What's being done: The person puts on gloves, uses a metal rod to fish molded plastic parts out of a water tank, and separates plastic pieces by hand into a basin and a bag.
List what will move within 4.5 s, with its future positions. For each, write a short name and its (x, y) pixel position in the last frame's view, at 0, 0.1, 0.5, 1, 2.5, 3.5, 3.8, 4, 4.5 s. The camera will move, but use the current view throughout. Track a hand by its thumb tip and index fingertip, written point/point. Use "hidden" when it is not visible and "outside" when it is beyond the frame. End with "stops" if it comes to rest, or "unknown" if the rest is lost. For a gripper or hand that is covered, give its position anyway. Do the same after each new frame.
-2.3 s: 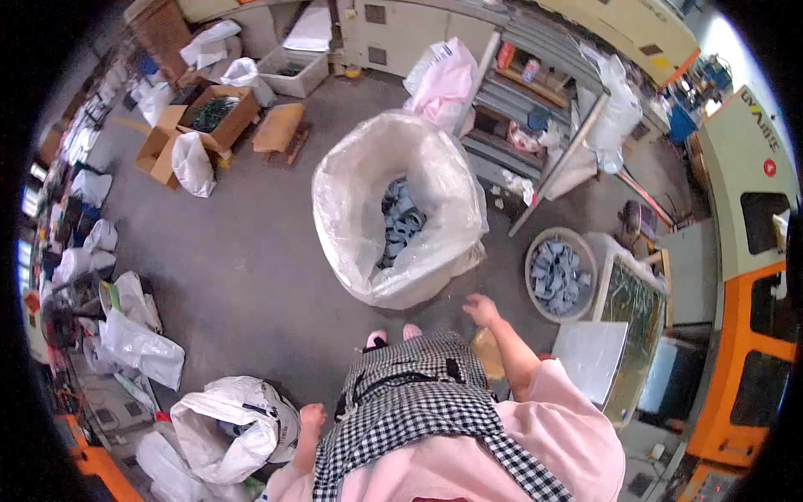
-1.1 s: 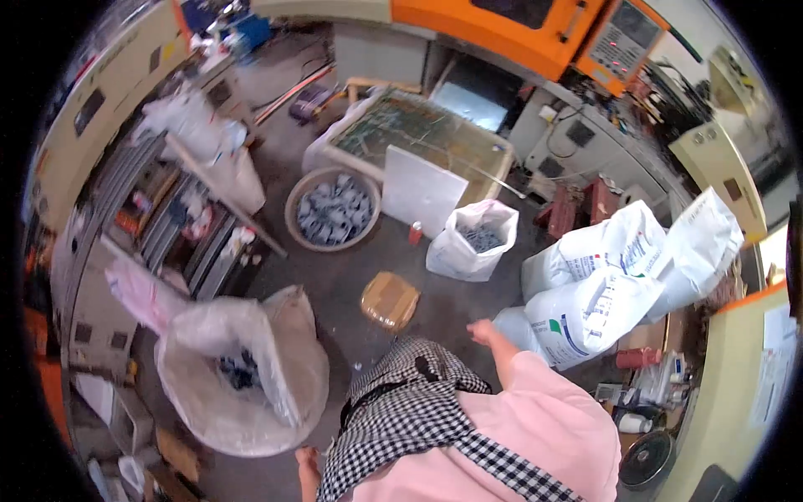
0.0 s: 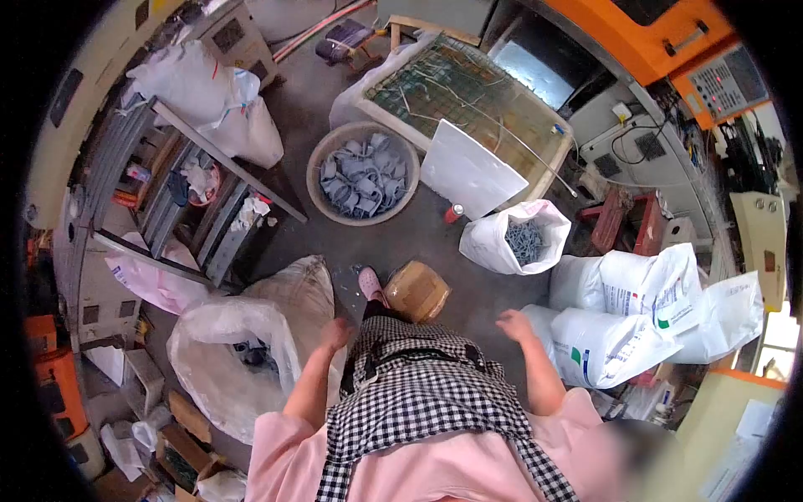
white work glove with blue cuff: (197, 176) (197, 176) (197, 176) (197, 176) (197, 176) (220, 174) (322, 185) (351, 204) (372, 216)
left hand: (353, 327)/(346, 327) (354, 317)/(346, 319) (350, 316)/(352, 311) (361, 304)/(371, 302) (305, 195)/(291, 186) (210, 156)/(206, 155) (311, 176)/(308, 174) (344, 192)/(345, 189) (365, 204)/(361, 205)
right hand: (494, 322)/(501, 316) (474, 321)/(485, 318) (454, 305)/(465, 307) (472, 221)/(470, 227) (358, 203)/(351, 195) (337, 183)/(329, 172) (329, 180)/(323, 170) (349, 199)/(344, 194) (375, 217)/(373, 214)

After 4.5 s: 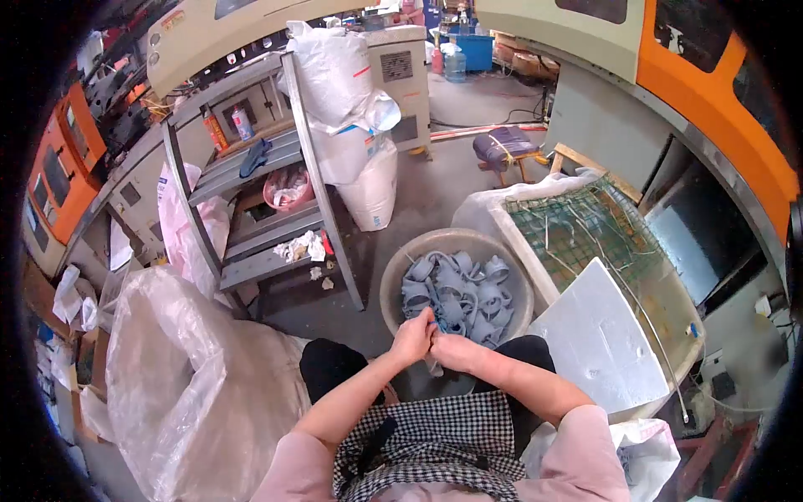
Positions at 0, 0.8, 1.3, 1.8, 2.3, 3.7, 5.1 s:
white work glove with blue cuff: (434, 349) (439, 313) (449, 308) (444, 320) (427, 338) (443, 328) (435, 310)
left hand: (434, 325)/(428, 322) (438, 319)/(433, 316) (455, 347)/(450, 345) (453, 356)/(448, 355) (394, 321)/(395, 325) (437, 354)/(433, 349) (462, 339)/(457, 337)
right hand: (438, 352)/(437, 347) (435, 308)/(428, 305) (451, 310)/(441, 305) (455, 320)/(445, 319) (418, 334)/(411, 319) (465, 310)/(441, 313) (429, 298)/(420, 290)

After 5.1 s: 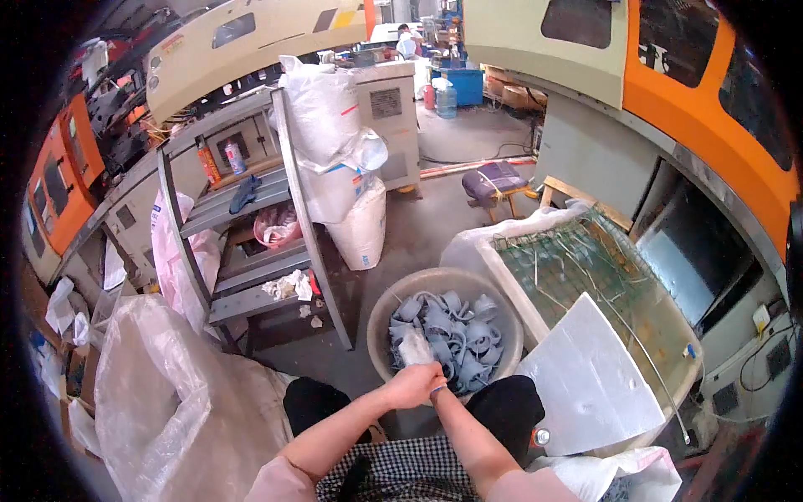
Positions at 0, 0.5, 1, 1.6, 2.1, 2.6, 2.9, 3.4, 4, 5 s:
large white plastic-lined sack: (186, 399) (186, 399) (186, 399) (186, 399) (174, 415) (181, 418) (206, 412) (220, 416) stops
white work glove with blue cuff: (418, 353) (435, 349) (437, 350) (439, 352) hidden hidden hidden hidden hidden hidden
left hand: (444, 383)/(439, 381) (435, 372)/(428, 370) (441, 389)/(433, 373) (433, 406)/(422, 403) (197, 408)/(180, 401) (261, 414)/(252, 403) (239, 451)/(231, 446) (213, 371)/(205, 366) (228, 403)/(229, 405) (226, 407)/(225, 408)
right hand: (412, 341)/(403, 332) (420, 331)/(422, 323) (471, 319)/(434, 307) (470, 317)/(436, 304) (361, 322)/(367, 313) (219, 405)/(209, 399) (293, 370)/(290, 354) (279, 459)/(256, 446) (268, 421)/(257, 407) (264, 409)/(261, 393)

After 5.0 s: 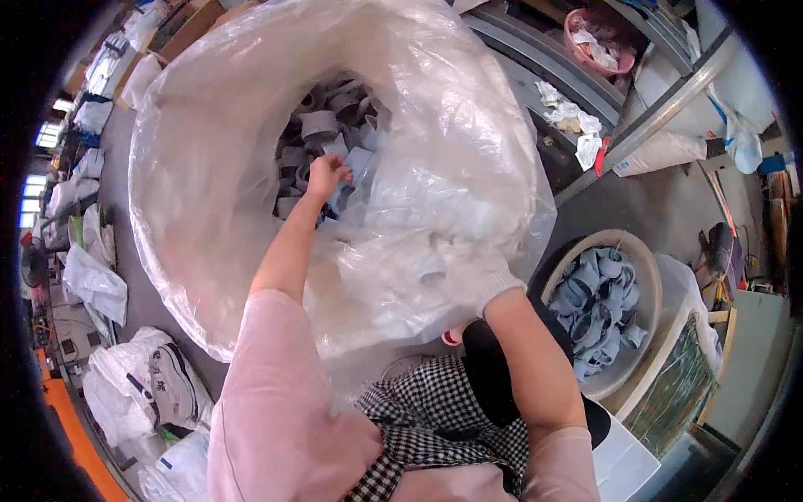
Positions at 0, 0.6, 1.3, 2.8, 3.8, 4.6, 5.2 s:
gray-blue plastic jug top with handle: (351, 168) (321, 149) (362, 277) (423, 337) hidden hidden hidden
gray-blue plastic jug top with handle: hidden hidden hidden hidden (603, 326) (657, 352) (669, 360)
left hand: (348, 166)/(344, 166) (312, 136)/(307, 135) (300, 210)/(312, 225) (431, 351)/(423, 273) (452, 131)/(438, 115) (658, 349)/(659, 334) (658, 314)/(660, 322)
right hand: (430, 279)/(439, 239) (385, 237)/(410, 179) (342, 315)/(394, 217) (429, 329)/(432, 294) (589, 333)/(603, 332) (648, 387)/(677, 389) (663, 437)/(684, 405)

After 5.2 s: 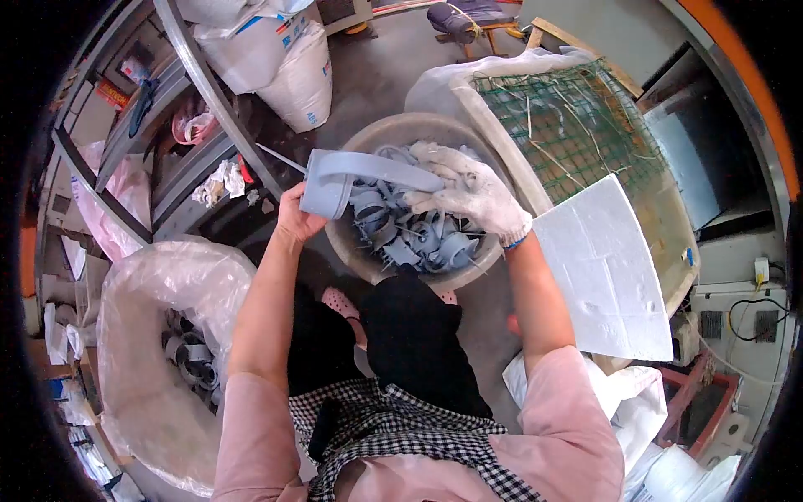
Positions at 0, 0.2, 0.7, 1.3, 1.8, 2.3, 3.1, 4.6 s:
gray-blue plastic jug top with handle: (336, 182) (357, 182) (394, 164) (389, 162) (393, 159) (383, 168) (174, 224) hidden
gray-blue plastic jug top with handle: hidden hidden hidden hidden hidden hidden (448, 237) (415, 182)
left hand: (309, 180)/(333, 172) (331, 175)/(343, 164) (377, 176)/(366, 160) (397, 180)/(373, 176) (392, 169)/(382, 169) (373, 174)/(370, 177) (169, 257)/(165, 245) (388, 208)/(376, 199)
right hand: (436, 206)/(419, 153) (432, 179)/(430, 160) (401, 169)/(408, 149) (400, 199)/(401, 173) (413, 176)/(422, 151) (442, 204)/(453, 197) (455, 246)/(451, 230) (434, 188)/(431, 154)

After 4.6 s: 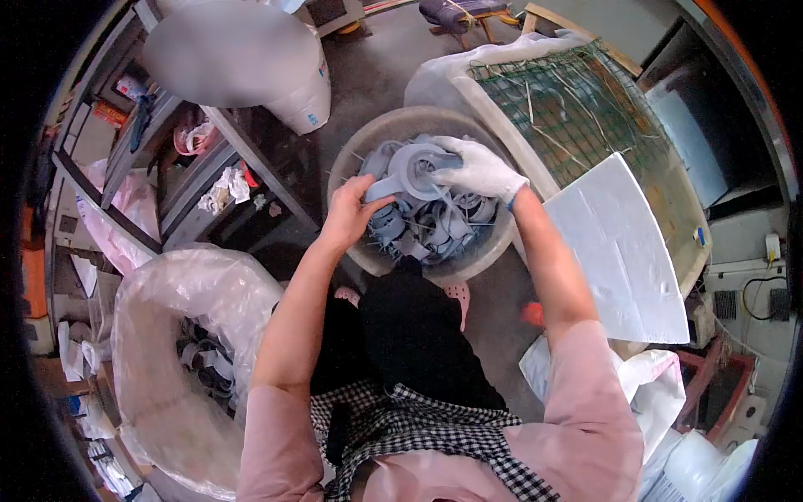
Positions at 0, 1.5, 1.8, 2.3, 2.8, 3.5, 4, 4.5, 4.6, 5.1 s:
gray-blue plastic jug top with handle: (417, 173) (376, 174) (364, 180) (370, 143) (389, 146) (391, 144) (377, 147) (242, 198) (180, 278) hidden
gray-blue plastic jug top with handle: hidden (414, 152) (409, 190) (429, 136) (430, 160) (430, 157) (418, 153) (250, 191) (184, 274) hidden
gray-blue plastic jug top with handle: hidden hidden hidden hidden hidden hidden hidden (462, 172) (460, 173) (442, 163)
left hand: (391, 201)/(378, 193) (406, 165)/(402, 167) (402, 175)/(397, 168) (419, 206)/(414, 177) (435, 212)/(435, 187) (447, 198)/(422, 192) (416, 167)/(412, 181) (220, 232)/(224, 217) (168, 301)/(177, 312) (213, 278)/(214, 260)
right hand: (436, 177)/(430, 145) (429, 192)/(424, 184) (418, 203)/(408, 191) (442, 163)/(439, 139) (430, 182)/(432, 166) (434, 187)/(431, 169) (436, 180)/(429, 137) (472, 174)/(503, 142) (470, 179)/(508, 148) (456, 161)/(461, 132)

